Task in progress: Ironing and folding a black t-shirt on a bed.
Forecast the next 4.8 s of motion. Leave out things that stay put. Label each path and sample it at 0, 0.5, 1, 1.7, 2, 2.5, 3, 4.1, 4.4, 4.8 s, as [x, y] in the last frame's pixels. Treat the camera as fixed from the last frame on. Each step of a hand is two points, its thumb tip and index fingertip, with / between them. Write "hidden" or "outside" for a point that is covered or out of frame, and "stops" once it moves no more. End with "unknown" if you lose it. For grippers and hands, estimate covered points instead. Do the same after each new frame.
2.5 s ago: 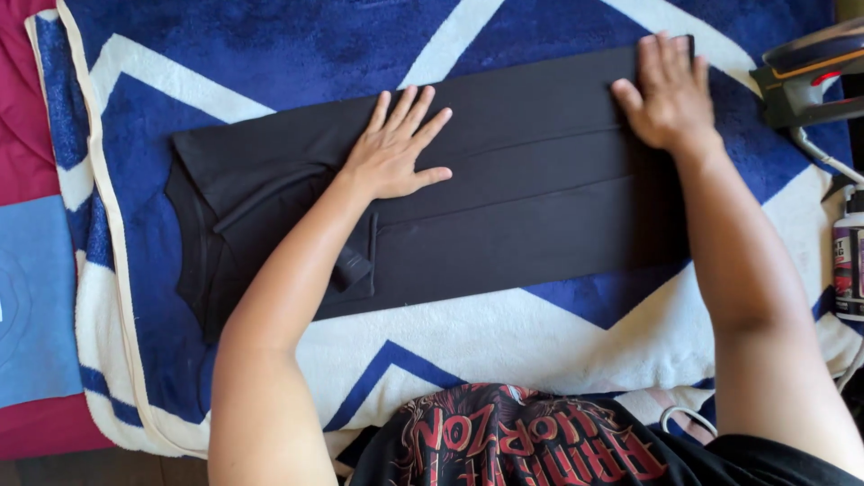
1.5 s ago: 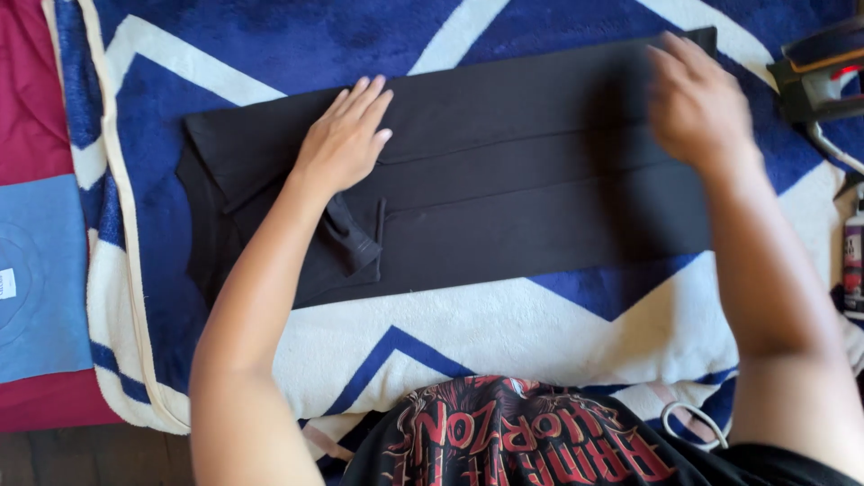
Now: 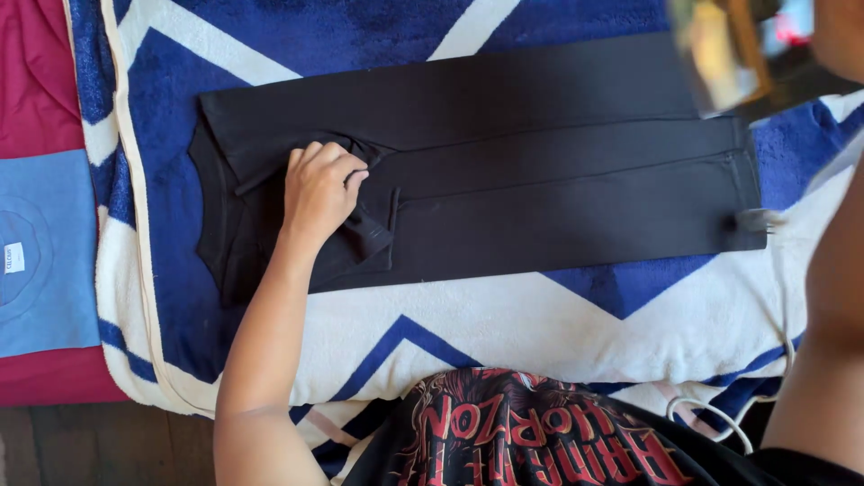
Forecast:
black t-shirt: [475, 169] [475, 172] [477, 172] [492, 185] stops
corded clothes iron: hidden hidden [512, 37] [416, 107] [340, 111] [292, 102] [292, 105] [347, 19] [505, 31] [426, 76]
left hand: [366, 172]/[363, 169] [371, 180]/[365, 176] [368, 171]/[363, 168] [193, 125]/[188, 120] [228, 122]/[224, 116] [215, 134]/[215, 125] [207, 130]/[211, 123] [184, 122]/[205, 120] [227, 127]/[200, 90] [239, 144]/[225, 106]

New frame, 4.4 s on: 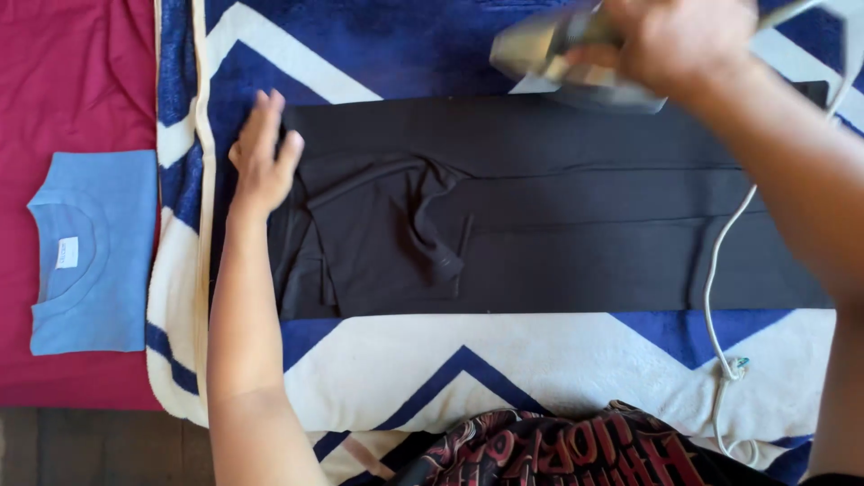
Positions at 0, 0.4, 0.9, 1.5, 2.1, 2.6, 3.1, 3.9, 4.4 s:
corded clothes iron: [581, 61] [496, 98] [545, 159] [544, 107] [795, 111] [788, 121] [712, 109] [642, 127] [629, 157]
left hand: [289, 134]/[267, 99] [296, 151]/[287, 115] [294, 149]/[285, 112] [292, 147]/[283, 111] [287, 144]/[277, 107] [286, 145]/[276, 109] [288, 147]/[277, 111] [278, 159]/[266, 124] [279, 167]/[267, 132]
right hand: [568, 89]/[613, 56] [463, 88]/[498, 53] [513, 159]/[542, 122] [504, 96]/[542, 64] [753, 100]/[802, 66] [744, 110]/[798, 83] [656, 110]/[707, 77] [607, 117]/[653, 87] [602, 136]/[647, 112]

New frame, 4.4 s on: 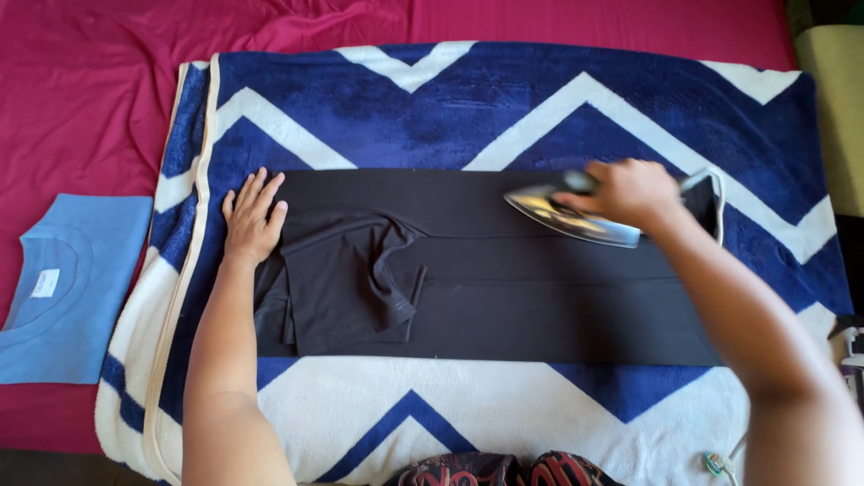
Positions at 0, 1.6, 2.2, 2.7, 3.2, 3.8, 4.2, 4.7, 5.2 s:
black t-shirt: [486, 266] [486, 266] [486, 266] [486, 266] [486, 266] [486, 266] [486, 266] [498, 237] [501, 240]
corded clothes iron: [578, 209] hidden [743, 135] [728, 137] [677, 137] stops
left hand: [284, 204]/[279, 173] [271, 186]/[260, 160] [301, 267]/[298, 242] [344, 320]/[335, 294] [324, 322]/[338, 302] [337, 319]/[348, 300] [340, 325]/[349, 309] [356, 279]/[354, 258] [394, 249]/[387, 214]

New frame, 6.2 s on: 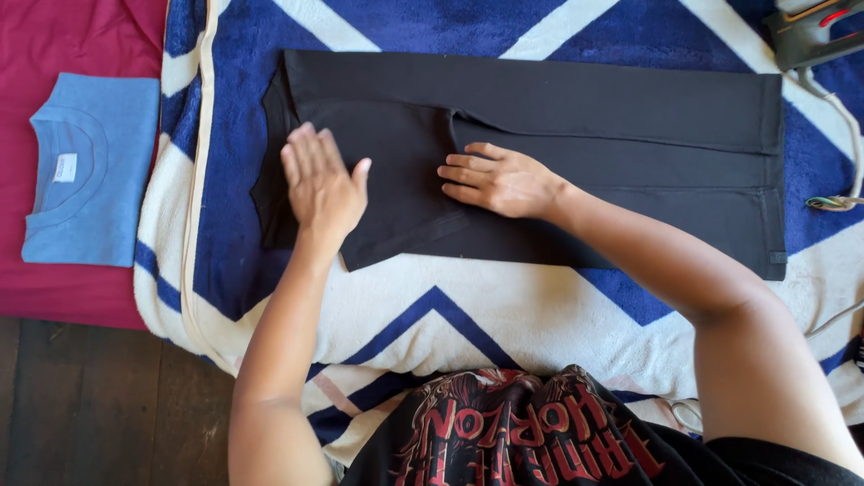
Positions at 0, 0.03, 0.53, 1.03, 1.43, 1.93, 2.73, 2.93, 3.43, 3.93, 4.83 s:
left hand: [370, 164]/[325, 131] [375, 165]/[335, 129] [402, 267]/[401, 230] [355, 258]/[357, 246] [329, 183]/[332, 178] [315, 73]/[314, 84] [302, 86]/[299, 93] [298, 96]/[286, 99] [307, 117]/[290, 119] [303, 87]/[295, 97] [393, 167]/[361, 115]
right hand: [473, 195]/[446, 186] [471, 200]/[444, 189] [474, 240]/[466, 223] [420, 275]/[405, 216] [448, 195]/[436, 176] [437, 94]/[443, 89] [437, 105]/[446, 98] [442, 115]/[451, 102] [447, 125]/[456, 110] [425, 95]/[438, 95] [441, 170]/[456, 106]

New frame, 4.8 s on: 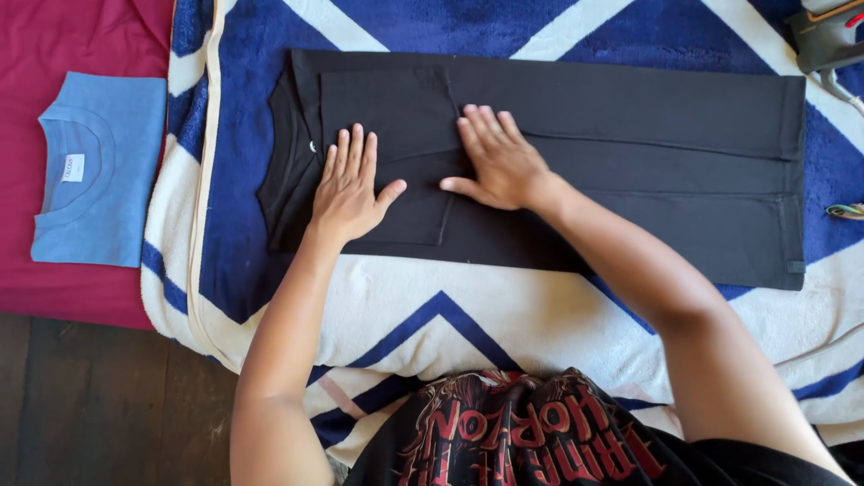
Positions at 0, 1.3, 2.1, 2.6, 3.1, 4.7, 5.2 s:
corded clothes iron: [830, 34] [464, 23] [368, 92] [365, 101] [385, 125] [380, 146] [560, 112]
left hand: [402, 183]/[371, 133] [368, 191]/[339, 151] [368, 191]/[339, 153] [363, 195]/[333, 156] [343, 205]/[313, 169] [337, 208]/[307, 170] [419, 202]/[392, 153]
right hand: [450, 187]/[465, 123] [429, 29]/outside [332, 106]/[351, 66] [329, 110]/[345, 69] [357, 140]/[373, 98] [337, 140]/[364, 105] unknown

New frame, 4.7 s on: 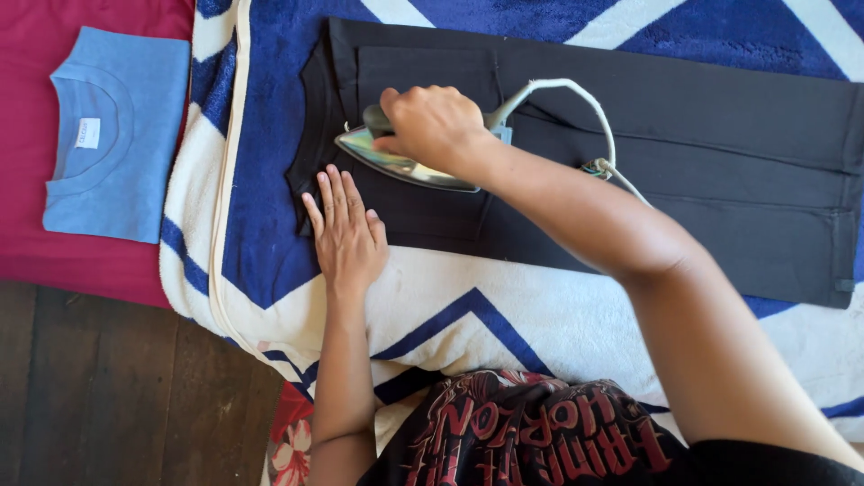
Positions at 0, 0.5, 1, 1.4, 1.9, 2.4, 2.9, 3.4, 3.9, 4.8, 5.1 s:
black t-shirt: [567, 162] [567, 162] [567, 162] [567, 162] [567, 162] [566, 154] [549, 163] [476, 142] [463, 139] [451, 130] [451, 132]
corded clothes iron: [419, 153] [588, 129] [780, 102] outside outside outside stops
left hand: [370, 213]/[342, 173] [456, 214]/[433, 163] [785, 287]/[799, 210] [802, 295]/[838, 235] [789, 289]/[832, 240] [836, 235]/[861, 188] outside/[852, 63] outside [295, 104]/[354, 73] [341, 127]/[349, 104] [342, 138]/[317, 105]

